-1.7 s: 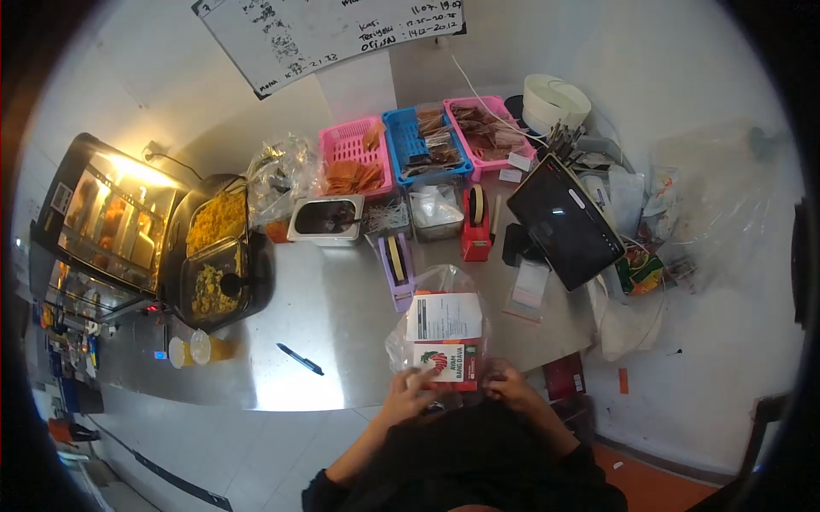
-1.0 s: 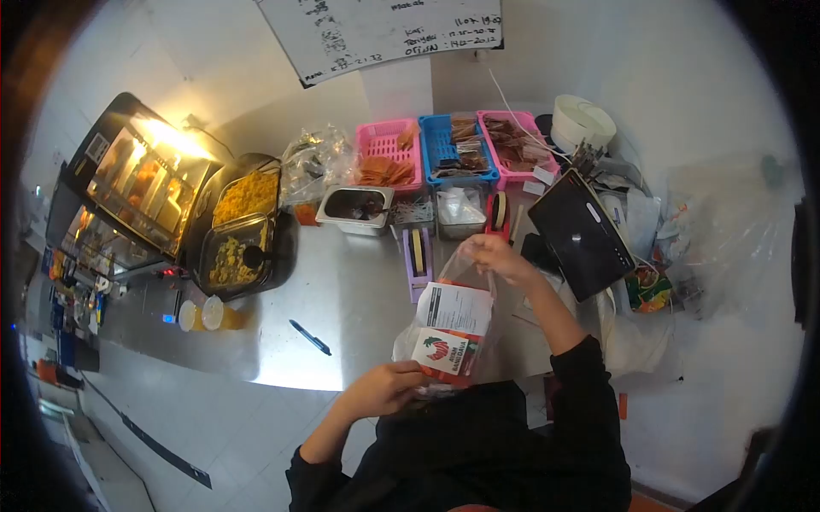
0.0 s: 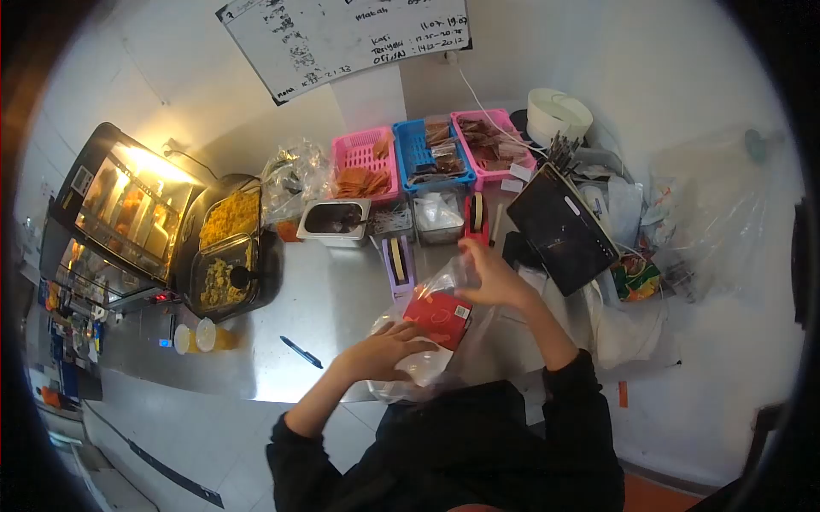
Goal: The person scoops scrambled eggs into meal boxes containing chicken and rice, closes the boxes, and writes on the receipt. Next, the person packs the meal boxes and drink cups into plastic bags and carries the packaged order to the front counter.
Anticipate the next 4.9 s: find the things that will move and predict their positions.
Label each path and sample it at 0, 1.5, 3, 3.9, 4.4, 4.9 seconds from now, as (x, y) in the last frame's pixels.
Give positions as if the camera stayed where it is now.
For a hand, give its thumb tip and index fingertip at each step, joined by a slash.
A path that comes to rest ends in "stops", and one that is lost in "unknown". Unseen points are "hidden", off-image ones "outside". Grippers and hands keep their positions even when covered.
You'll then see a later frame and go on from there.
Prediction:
red meal boxes with receipt: (433, 328) (424, 345) (451, 335) (456, 305) stops
large clear plastic bag: (430, 333) (421, 340) (476, 316) (456, 326) (452, 325) (452, 317)
left hand: (410, 373)/(436, 344) (463, 339)/(453, 303) (449, 292)/(464, 278) (429, 400)/(443, 379) (386, 277)/(387, 278) (402, 305)/(400, 308)
right hand: (461, 290)/(465, 262) (435, 278)/(443, 283) (478, 235)/(485, 227) (446, 351)/(433, 300) (456, 320)/(452, 302) (471, 335)/(464, 315)

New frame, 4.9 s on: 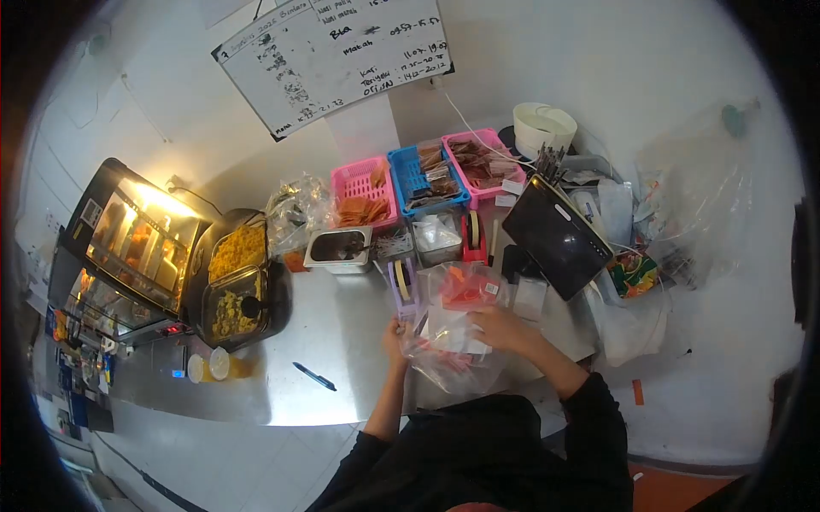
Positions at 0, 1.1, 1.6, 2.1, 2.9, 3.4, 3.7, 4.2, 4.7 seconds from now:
large clear plastic bag: (457, 330) (459, 319) (459, 317) (458, 316) (461, 313) (455, 332) (442, 328) (447, 313) (449, 323)
wrapped black straws: hidden hidden hidden (549, 163) (575, 116) hidden hidden hidden hidden
left hand: (409, 323)/(407, 327) (466, 285)/(461, 275) (475, 292)/(468, 285) (479, 314)/(474, 298) (453, 329)/(454, 321) (454, 360)/(452, 358) (396, 329)/(397, 331) (434, 332)/(439, 324) (468, 308)/(455, 263)
right hand: (476, 344)/(468, 326) (487, 292)/(488, 269) (490, 294)/(479, 282) (549, 170)/(558, 162) (603, 111)/(591, 106) (415, 334)/(409, 327) (435, 328)/(425, 323) (430, 325)/(419, 311) (617, 187)/(615, 180)

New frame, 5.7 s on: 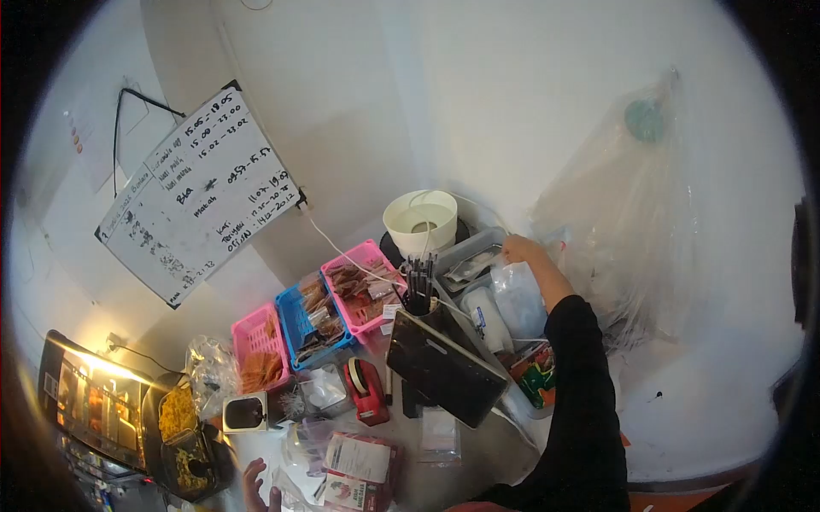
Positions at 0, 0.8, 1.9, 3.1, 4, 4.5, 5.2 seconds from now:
small clear plastic bag: (516, 284) (207, 471) outside outside outside outside outside
blue pen: outside outside outside (260, 447) stops
left hand: (277, 488)/(258, 463) (222, 488)/(247, 425) outside outside outside outside outside
right hand: (509, 258)/(507, 255) (132, 455)/(133, 452) outside outside outside outside outside

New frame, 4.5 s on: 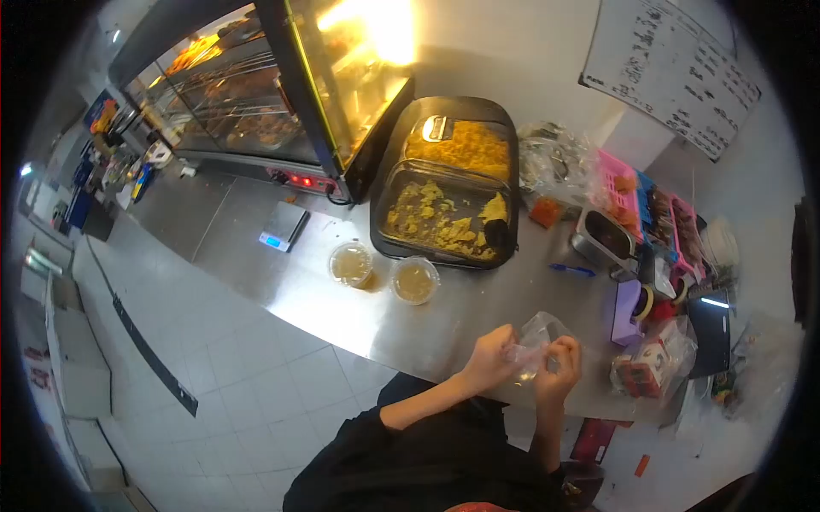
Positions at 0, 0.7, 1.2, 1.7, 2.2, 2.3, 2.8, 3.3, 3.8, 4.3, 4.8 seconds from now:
small clear plastic bag: (536, 347) (510, 337) (511, 335) (515, 327) (499, 369) (493, 369) (514, 364) (515, 358) (520, 359) (536, 369) (531, 369)
lidded cup of yellow drink: (414, 282) (414, 282) (414, 282) (414, 282) (414, 282) (414, 282) (515, 355) (519, 358) (519, 358) hidden hidden
lidded cup of yellow drink: (352, 266) (352, 266) (352, 266) (352, 266) (352, 266) (352, 266) (352, 266) (352, 266) (411, 297) (532, 364) (528, 360)
left hand: (522, 350)/(510, 347) (473, 338)/(469, 335) (472, 318)/(468, 318) (491, 316)/(487, 307) (442, 330)/(415, 312) (433, 308)/(394, 291) (524, 376)/(523, 339) (444, 339)/(434, 307) (441, 305)/(404, 276) (540, 402)/(537, 336) (487, 372)/(496, 362)
right hand: (544, 346)/(550, 349) (542, 343)/(546, 352) (552, 341)/(553, 346) (543, 338)/(553, 330) (522, 340)/(519, 339) (520, 341)/(515, 342) (543, 338)/(531, 338) (554, 351)/(551, 351) (565, 351)/(556, 346) (554, 358)/(557, 337) (551, 369)/(566, 353)

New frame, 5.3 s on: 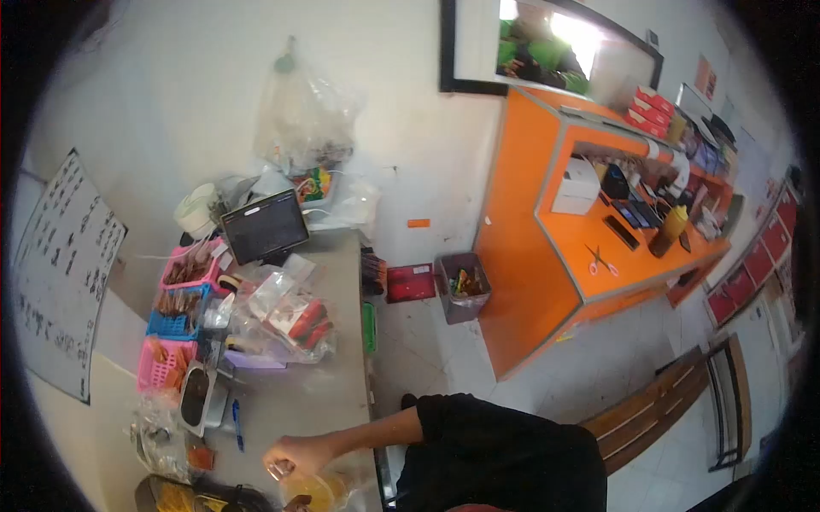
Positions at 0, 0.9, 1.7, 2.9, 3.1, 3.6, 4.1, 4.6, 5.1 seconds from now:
small clear plastic bag: (320, 488) (310, 341) (299, 351) (300, 364) (306, 365) (301, 362) (307, 361) (280, 349) (278, 358)
lidded cup of yellow drink: (316, 490) (310, 325) (286, 329) (292, 353) (292, 353) (292, 353) (292, 353) (269, 338) (274, 350)
left hand: (300, 502)/(301, 500) (292, 349)/(284, 346) (291, 336)/(268, 329) (288, 368)/(282, 370) (281, 380)/(278, 381) (258, 352)/(272, 368) (266, 386)/(276, 397) (277, 348)/(263, 346) (243, 345)/(241, 341)
right hand: (290, 488)/(284, 477) (289, 300)/(278, 297) (294, 355)/(286, 350) (292, 325)/(284, 324) (297, 323)/(290, 319) (271, 334)/(278, 339) (288, 305)/(281, 317) (284, 343)/(260, 329) (269, 308)/(249, 304)

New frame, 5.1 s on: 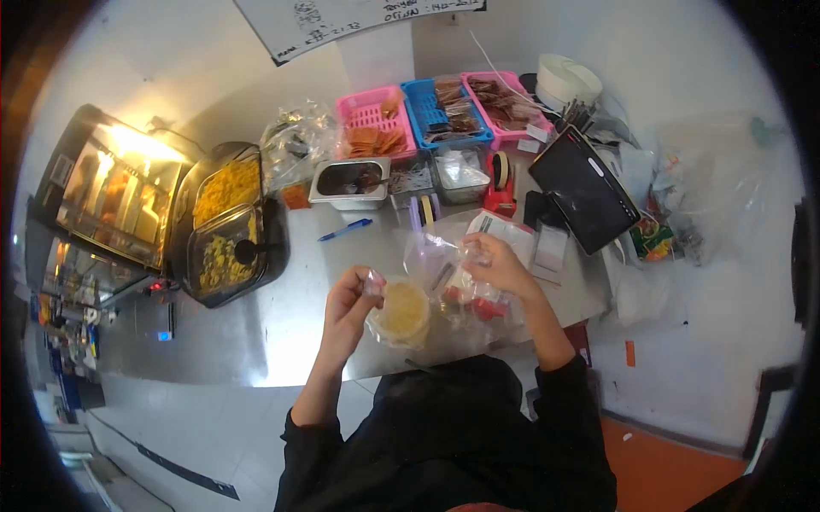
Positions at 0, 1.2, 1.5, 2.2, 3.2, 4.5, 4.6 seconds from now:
red meal boxes with receipt: (487, 269) (496, 270) (494, 267) (502, 264) (552, 290) (464, 345) (457, 348)
large clear plastic bag: (471, 274) (491, 259) (493, 257) (505, 249) (525, 285) (466, 352) (458, 356)
small clear plastic bag: (397, 311) (378, 264) stops
lidded cup of yellow drink: (401, 311) (384, 265) stops
left hand: (376, 289)/(381, 283) (363, 239)/(352, 226) (368, 241)/(356, 215) (450, 271)/(345, 190) (565, 282)/(542, 286) (479, 353)/(475, 345) (469, 360)/(461, 355)
right hand: (468, 267)/(466, 234) (534, 223)/(523, 173) (546, 231)/(528, 176) (565, 197)/(557, 162) (553, 259)/(529, 254) (502, 310)/(493, 309) (481, 290)/(475, 290)

